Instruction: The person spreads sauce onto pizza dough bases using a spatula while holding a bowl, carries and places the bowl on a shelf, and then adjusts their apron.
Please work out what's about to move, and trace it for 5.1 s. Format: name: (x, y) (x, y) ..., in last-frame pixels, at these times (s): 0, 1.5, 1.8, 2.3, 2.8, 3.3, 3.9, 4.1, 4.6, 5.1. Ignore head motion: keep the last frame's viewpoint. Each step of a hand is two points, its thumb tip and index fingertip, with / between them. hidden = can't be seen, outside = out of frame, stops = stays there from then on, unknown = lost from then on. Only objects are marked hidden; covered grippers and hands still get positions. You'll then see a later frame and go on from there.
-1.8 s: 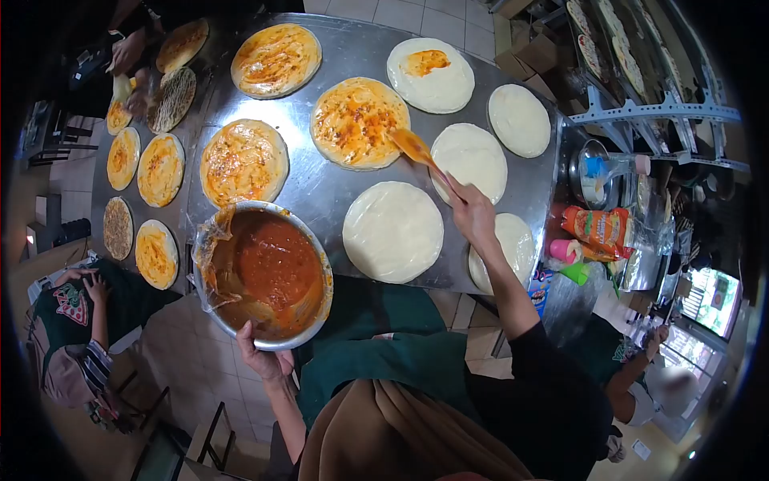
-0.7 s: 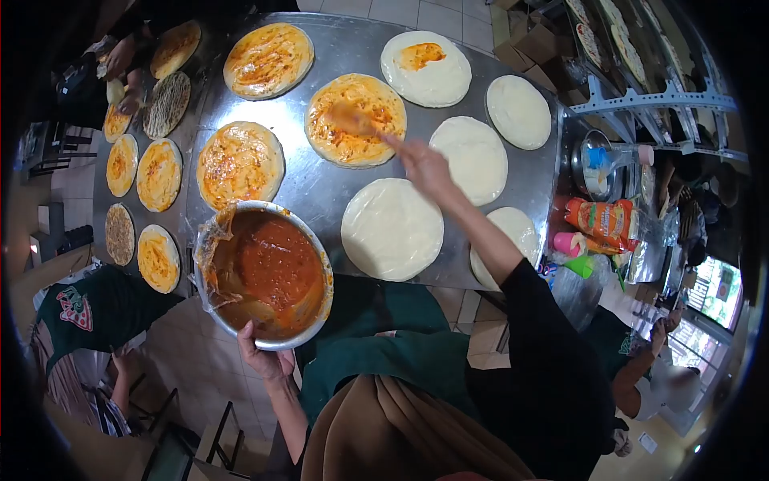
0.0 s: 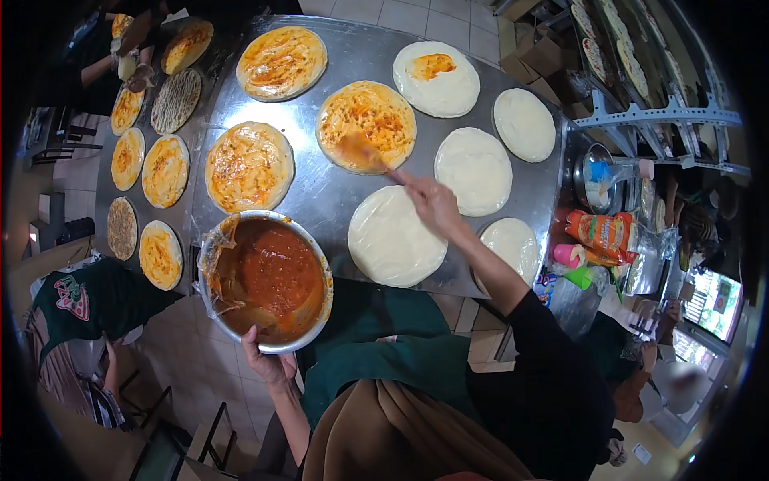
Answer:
metal bowl of red sauce: (266, 281) (312, 290) (281, 300) (271, 318) (265, 320) (272, 316) (271, 315) (268, 316) (262, 318) (259, 320)
sauce-coated spatula: (383, 168) (413, 305) (397, 277) (402, 262) (373, 267) (416, 284) (394, 309) (422, 295) (423, 311) (401, 275)
left hand: (250, 328)/(250, 304) (263, 303)/(283, 283) (238, 320)/(251, 297) (232, 341)/(245, 319) (227, 344)/(239, 321) (231, 338)/(244, 315) (228, 338)/(242, 315) unknown
right hand: (412, 190)/(403, 175) (431, 334)/(419, 320) (415, 308)/(410, 292) (411, 288)/(411, 272) (389, 293)/(385, 276) (419, 314)/(423, 299) (406, 331)/(410, 318) (422, 323)/(430, 309) (434, 336)/(435, 322) (418, 306)/(418, 288)

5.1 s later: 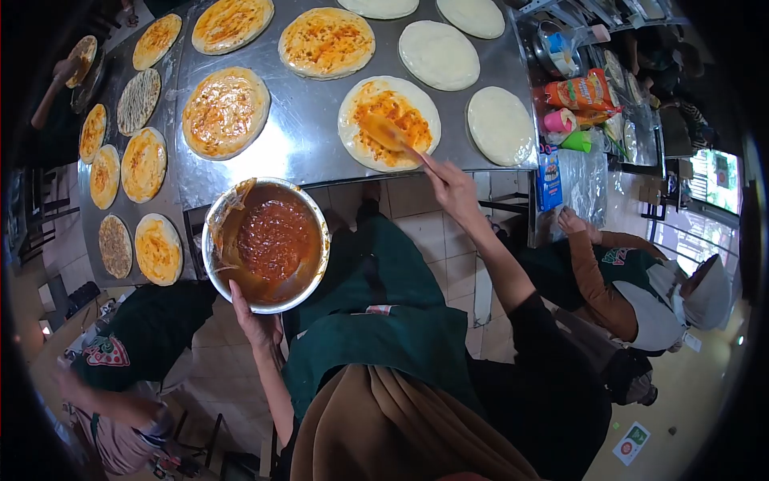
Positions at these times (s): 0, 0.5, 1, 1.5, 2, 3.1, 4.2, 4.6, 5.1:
sauce-coated spatula: (404, 148) (371, 164) (389, 118) (418, 106) (414, 121) (441, 127) (454, 142) (462, 153) (455, 192)
right hand: (432, 175)/(425, 154) (405, 175)/(393, 160) (408, 144)/(399, 128) (437, 132)/(431, 112) (434, 143)/(426, 125) (455, 154)/(450, 137) (462, 167)/(461, 149) (470, 171)/(471, 156) (465, 212)/(466, 196)

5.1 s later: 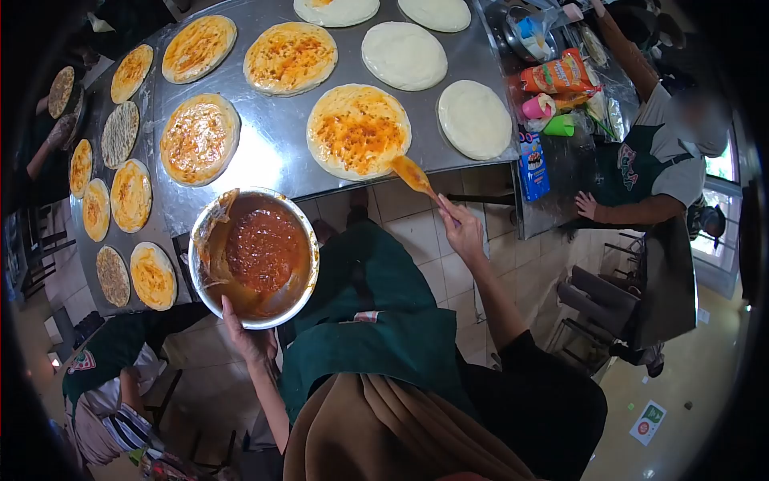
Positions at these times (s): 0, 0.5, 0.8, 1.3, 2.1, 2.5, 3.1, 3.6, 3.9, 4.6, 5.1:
metal bowl of red sauce: (255, 257) (255, 265) (254, 268) (247, 268) (253, 264) (255, 265) (247, 274) (247, 274) (247, 276) (251, 269) (255, 262)
sauce-coated spatula: (430, 192) (446, 163) (423, 161) (423, 182) (401, 172) (388, 196) (370, 188) (410, 169) (403, 188) (355, 176) (369, 116)
left hand: (222, 301)/(230, 279) (224, 309)/(230, 286) (222, 310)/(230, 289) (217, 312)/(224, 290) (221, 308)/(228, 286) (221, 308)/(229, 286) (219, 318)/(225, 296) (221, 318)/(228, 295) (221, 321)/(228, 298) (226, 315)/(232, 293) (233, 314)/(236, 293)
right hand: (443, 212)/(442, 196) (459, 184)/(456, 166) (444, 180)/(435, 162) (440, 194)/(435, 176) (420, 197)/(414, 178) (407, 219)/(403, 200) (397, 201)/(385, 183) (444, 189)/(420, 168) (436, 198)/(414, 182) (386, 184)/(365, 169) (395, 135)/(381, 120)

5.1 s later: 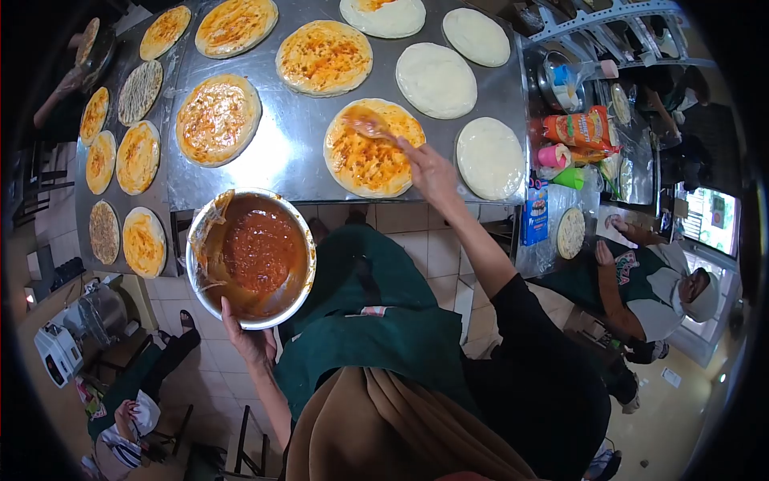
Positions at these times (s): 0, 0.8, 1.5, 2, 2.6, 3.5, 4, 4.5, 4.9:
metal bowl of red sauce: (251, 259) (251, 259) (243, 261) (260, 233) (341, 201) (351, 129) (361, 135) (365, 134) (369, 135)
sauce-coated spatula: (390, 137) (415, 136) (426, 161) (381, 217) (371, 247) (446, 109) (456, 76) (427, 88) (456, 78)
left hand: (221, 306)/(227, 284) (218, 300)/(227, 279) (208, 299)/(217, 276) (219, 267)/(230, 245) (300, 213)/(290, 189) (307, 144)/(314, 140) (320, 149)/(325, 147) (324, 148)/(329, 147) unknown
right hand: (412, 162)/(402, 143) (426, 160)/(421, 140) (439, 187)/(437, 168) (427, 253)/(414, 232) (401, 262)/(388, 261) (465, 125)/(459, 109) (467, 99)/(460, 86) (445, 103)/(436, 91) (474, 102)/(465, 87)

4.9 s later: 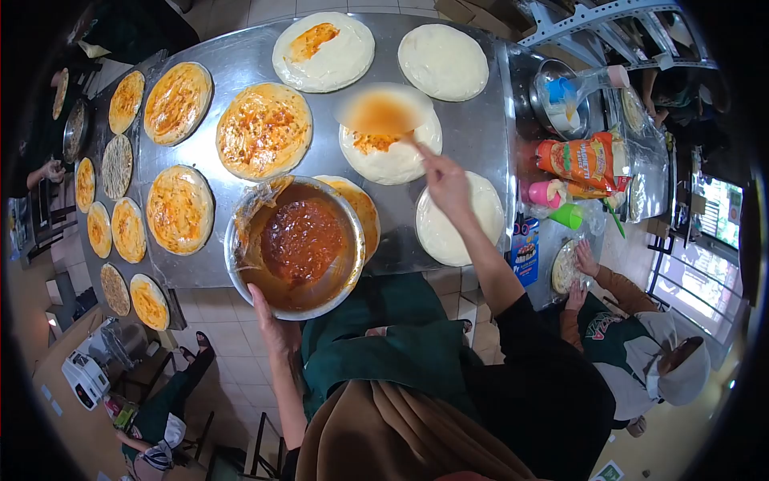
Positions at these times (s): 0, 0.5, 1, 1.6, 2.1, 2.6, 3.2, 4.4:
metal bowl of red sauce: (295, 247) (299, 248) (303, 249) (301, 246) (320, 205) (349, 188) (308, 212) (308, 231)
sauce-coated spatula: (406, 136) (408, 188) (414, 128) (467, 141) (403, 198) (429, 185) (472, 157) (450, 212)
right hand: (429, 165)/(418, 146) (431, 202)/(424, 184) (430, 147)/(417, 131) (480, 158)/(475, 140) (448, 215)/(424, 193) (458, 204)/(441, 199) (490, 181)/(484, 163) (471, 229)/(465, 211)

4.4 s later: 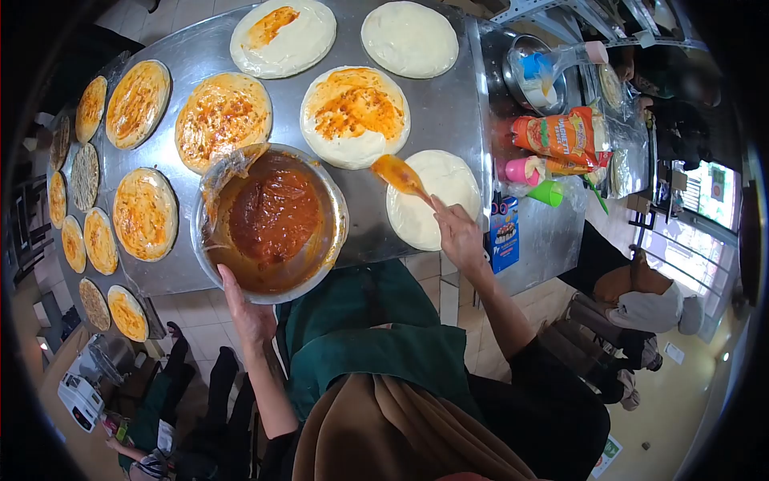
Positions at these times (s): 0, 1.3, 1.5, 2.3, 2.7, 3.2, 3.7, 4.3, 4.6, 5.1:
metal bowl of red sauce: (269, 224) (221, 254) (204, 262) (191, 270) (185, 274) (206, 270) (255, 264) (280, 271) (301, 229) (293, 221)
sauce-coated spatula: (422, 194) (416, 167) (385, 211) (386, 188) (377, 172) (377, 190) (396, 156) (359, 140) (350, 189) (392, 132)
left hand: (219, 269)/(234, 243) (173, 299)/(186, 269) (158, 304)/(173, 274) unknown
right hand: (446, 210)/(438, 191) (419, 206)/(422, 190) (393, 242)/(397, 221) (383, 223)/(390, 205) (381, 213)/(386, 193) (400, 216)/(392, 194) (429, 171)/(408, 152) (397, 148)/(378, 134) (395, 196)/(368, 183) (438, 146)/(420, 135)

